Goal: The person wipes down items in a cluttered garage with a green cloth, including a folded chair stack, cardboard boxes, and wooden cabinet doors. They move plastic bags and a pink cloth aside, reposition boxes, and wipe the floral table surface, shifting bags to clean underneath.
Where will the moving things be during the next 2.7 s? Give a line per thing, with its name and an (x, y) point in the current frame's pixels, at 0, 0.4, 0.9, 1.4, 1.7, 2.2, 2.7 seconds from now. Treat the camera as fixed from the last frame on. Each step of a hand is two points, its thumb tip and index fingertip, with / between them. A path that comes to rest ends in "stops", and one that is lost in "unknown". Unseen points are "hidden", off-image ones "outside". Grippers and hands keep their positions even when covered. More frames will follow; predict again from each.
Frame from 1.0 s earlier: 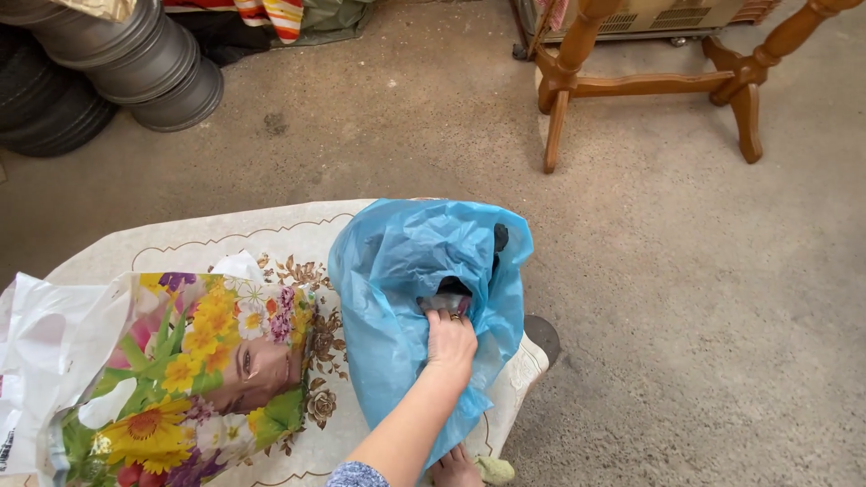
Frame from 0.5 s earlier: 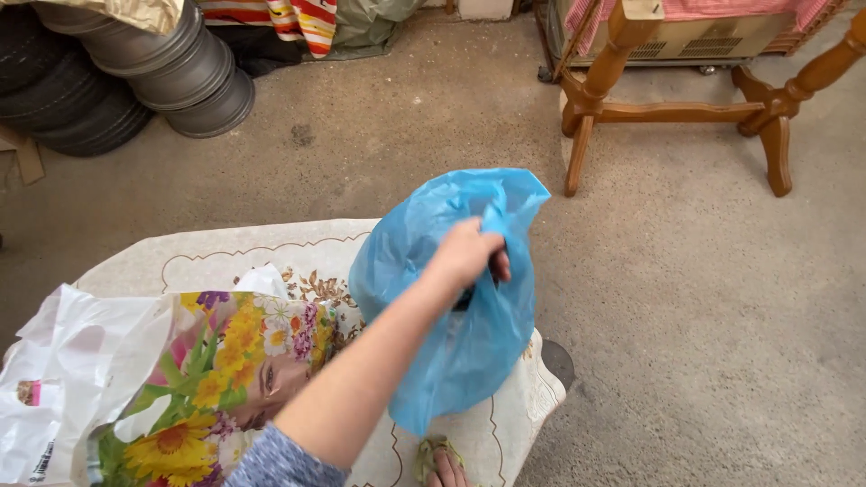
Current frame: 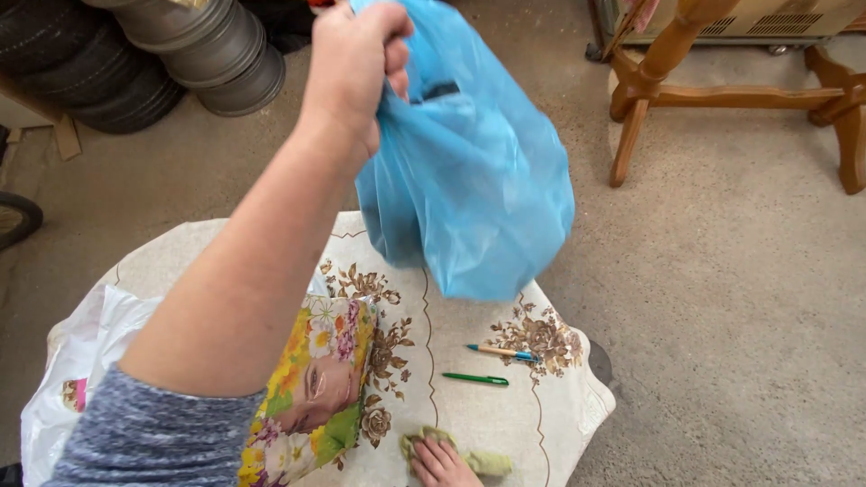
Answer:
blue plastic bag: (460, 169) (377, 145) (340, 166) (314, 158) (288, 148) (255, 152) (249, 157)
green cloth: (453, 453) (448, 409) (524, 442) (452, 360) (432, 338) (505, 266) (393, 252)
green pen: (475, 379) (475, 379) (438, 401) (382, 442) (382, 442) hidden hidden
beige and blue pen: (503, 352) (503, 352) (448, 394) (403, 439) (403, 439) hidden hidden
left hand: (408, 25)/(385, 39) (332, 32)/(319, 44) (248, 38)/(231, 50) (179, 33)/(156, 46) (144, 35)/(119, 50) (89, 41)/(73, 66) (52, 48)/(53, 73)
right hand: (417, 480)/(410, 456) (441, 409)/(452, 401) (477, 419)/(470, 399) (440, 354)/(455, 343) (417, 357)/(388, 332) (480, 244)/(487, 238) (364, 267)/(354, 246)

